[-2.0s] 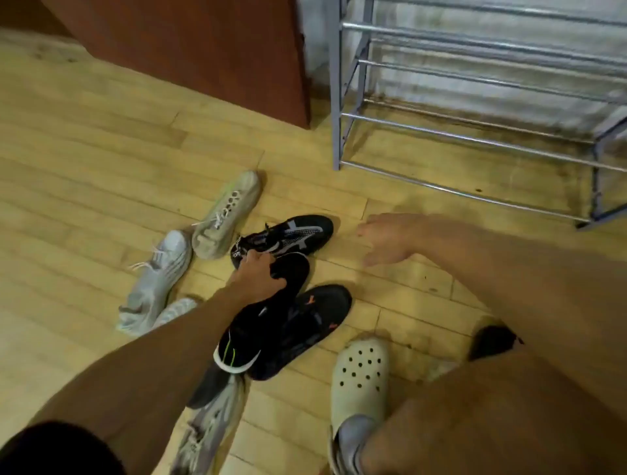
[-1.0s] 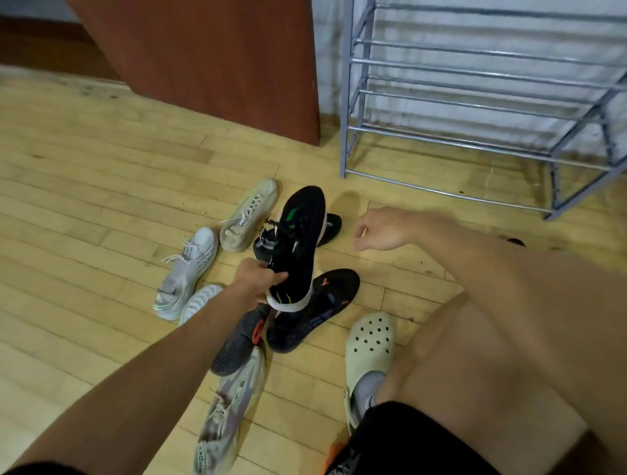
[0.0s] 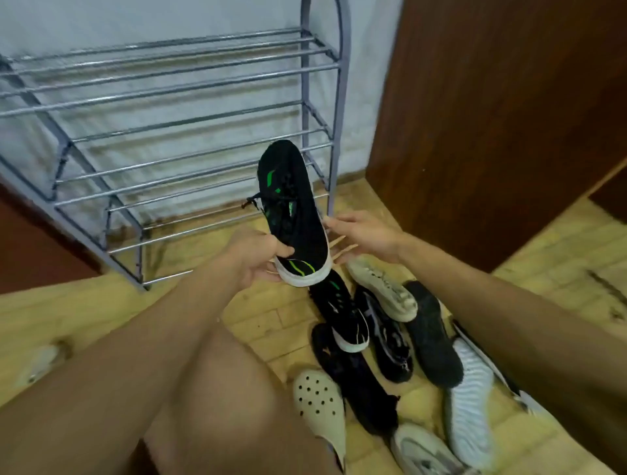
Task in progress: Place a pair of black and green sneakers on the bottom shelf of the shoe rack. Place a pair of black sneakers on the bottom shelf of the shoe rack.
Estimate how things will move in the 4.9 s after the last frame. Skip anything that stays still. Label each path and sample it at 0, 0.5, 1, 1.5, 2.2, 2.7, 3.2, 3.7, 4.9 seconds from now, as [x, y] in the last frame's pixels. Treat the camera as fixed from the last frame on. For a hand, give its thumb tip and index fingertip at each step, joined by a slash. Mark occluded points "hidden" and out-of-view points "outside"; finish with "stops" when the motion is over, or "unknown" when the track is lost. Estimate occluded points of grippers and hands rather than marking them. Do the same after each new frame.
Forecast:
black and green sneaker: [292, 213] [317, 259] [311, 256] [299, 278] [279, 249] [275, 228] [277, 221] stops
black and green sneaker: [339, 311] [339, 311] [342, 309] [351, 302] [316, 240] [305, 216] stops
left hand: [292, 257]/[291, 250] [306, 286]/[304, 282] [307, 278]/[300, 274] [299, 299]/[289, 296] [280, 267]/[278, 267] [276, 241]/[265, 237] [274, 229]/[270, 232] [300, 254]/[296, 258] [362, 318]/[359, 306]
right hand: [321, 222]/[316, 236] [366, 303]/[376, 310] [352, 328]/[361, 320] [369, 325]/[372, 314] [331, 254]/[333, 246] [315, 230]/[317, 223] [316, 229]/[316, 225] [334, 254]/[333, 252] [374, 398]/[383, 373]

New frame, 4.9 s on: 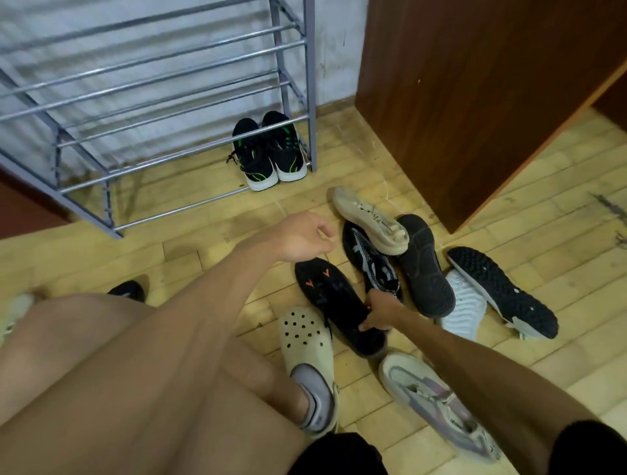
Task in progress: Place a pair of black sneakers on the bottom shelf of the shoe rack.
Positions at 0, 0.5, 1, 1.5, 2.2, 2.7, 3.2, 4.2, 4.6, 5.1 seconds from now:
black sneaker with orange marks: [340, 306] [300, 143] outside outside [132, 302] [110, 292] [135, 286] [196, 179] [189, 183] [182, 177]
black sneaker with orange marks: hidden hidden [135, 403] [135, 403] [152, 397] [175, 414] [71, 403] [148, 191] [145, 188] [144, 183]
left hand: [337, 241]/[336, 230] [299, 173]/[279, 172] outside outside [141, 440]/[115, 415] [175, 457]/[162, 444] [87, 441]/[84, 424] [143, 211]/[137, 205] [134, 205]/[132, 204] [115, 210]/[113, 212]
right hand: [359, 328]/[369, 305] [312, 187]/[331, 170] outside outside [129, 331]/[144, 323] [116, 331]/[122, 330] [111, 329]/[130, 316] [199, 192]/[200, 190] [189, 189]/[195, 192] [176, 190]/[181, 186]

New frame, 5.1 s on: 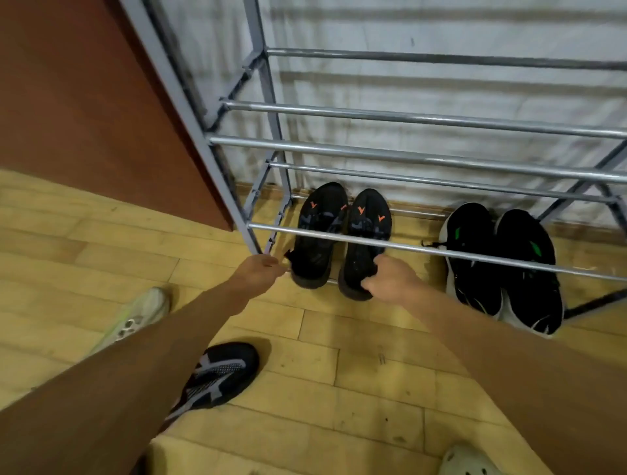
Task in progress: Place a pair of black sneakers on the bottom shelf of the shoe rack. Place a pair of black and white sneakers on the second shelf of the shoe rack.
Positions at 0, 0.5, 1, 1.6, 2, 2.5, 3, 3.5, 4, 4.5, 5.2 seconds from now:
black and white mesh sneaker: [212, 380] [212, 380] [201, 377] [200, 387] [116, 363] hidden hidden outside outside outside outside
left hand: [284, 266]/[278, 260] [125, 405]/[137, 387] [122, 420]/[126, 388] [129, 437]/[132, 402] outside unknown
right hand: [365, 279]/[369, 270] [217, 358]/[234, 350] [234, 441]/[241, 437] [245, 451]/[251, 444] outside unknown

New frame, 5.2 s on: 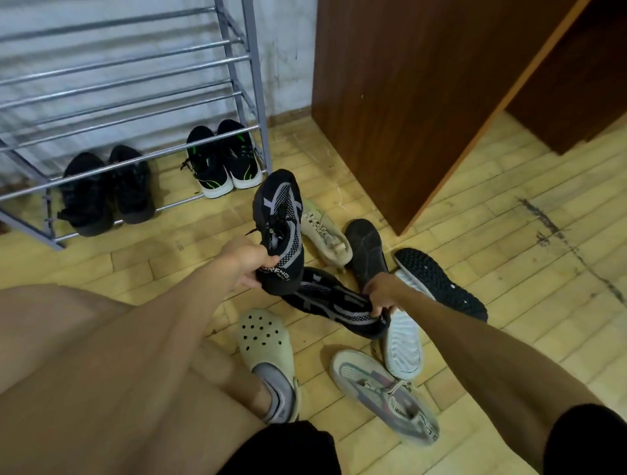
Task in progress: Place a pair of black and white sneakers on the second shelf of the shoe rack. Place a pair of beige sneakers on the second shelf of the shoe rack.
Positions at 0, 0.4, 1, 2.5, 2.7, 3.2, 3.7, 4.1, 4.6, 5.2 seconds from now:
black and white mesh sneaker: [279, 232] [243, 201] [181, 129] [188, 109] stops
black and white mesh sneaker: [335, 302] [309, 221] [228, 116] [226, 100] stops
beige sneaker: [325, 233] [325, 233] [325, 233] [325, 233] [325, 233] [325, 233] [315, 241] [302, 235] [117, 50] outside
left hand: [281, 262]/[270, 256] [249, 236]/[239, 234] [189, 144]/[180, 146] [202, 138]/[198, 142] [238, 168]/[234, 166] [253, 226]/[253, 217] [260, 216]/[261, 205] [251, 234]/[250, 224] [117, 106]/[114, 99] outside
right hand: [372, 318]/[370, 303] [339, 252]/[334, 235] [240, 138]/[241, 134] [263, 152]/[263, 157] [295, 193]/[299, 196] [329, 236]/[346, 244] [333, 251]/[336, 240] [308, 252]/[319, 239] [143, 115]/[144, 88] outside

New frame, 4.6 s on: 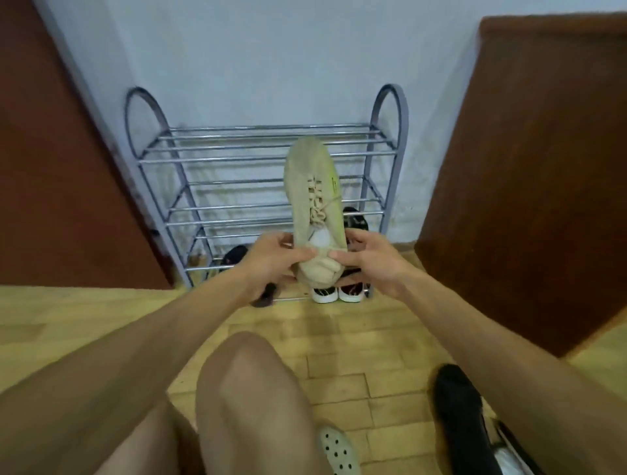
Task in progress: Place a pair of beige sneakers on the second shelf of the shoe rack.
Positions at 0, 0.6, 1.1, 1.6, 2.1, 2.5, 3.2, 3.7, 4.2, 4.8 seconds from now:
beige sneaker: [315, 212] outside [28, 359] [120, 352] [157, 357] [152, 359] [153, 320] [245, 263] [255, 237] [251, 240]
beige sneaker: hidden [81, 391] [81, 391] [81, 391] [90, 386] [98, 389] [68, 358] [199, 273] [226, 236] [221, 240]
left hand: [316, 250]/[310, 242] outside outside [49, 427]/[48, 419] [67, 418]/[52, 425] [96, 422]/[91, 427] [70, 396]/[70, 385] [199, 294]/[191, 292] [222, 247]/[213, 244] [210, 246]/[189, 247]
right hand: [327, 257]/[328, 238] outside/[34, 295] [35, 401]/[58, 379] [128, 377]/[138, 369] [158, 377]/[162, 381] [154, 373]/[163, 371] [159, 338]/[174, 331] [246, 279]/[255, 282] [258, 248]/[263, 249] [253, 251]/[260, 256]

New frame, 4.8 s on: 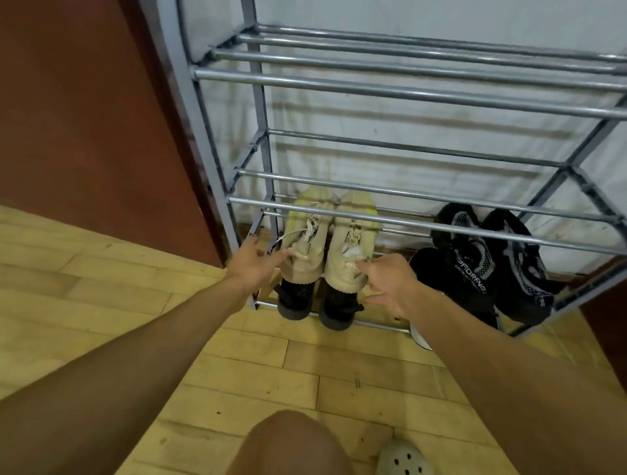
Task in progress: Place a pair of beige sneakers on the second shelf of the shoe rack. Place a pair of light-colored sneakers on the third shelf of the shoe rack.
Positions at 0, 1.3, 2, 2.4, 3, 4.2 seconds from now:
beige sneaker: [307, 236] [295, 261] [295, 261] [295, 261] [295, 261] hidden
left hand: [291, 246]/[257, 235] outside outside unknown
right hand: [355, 266]/[361, 272] outside outside outside unknown

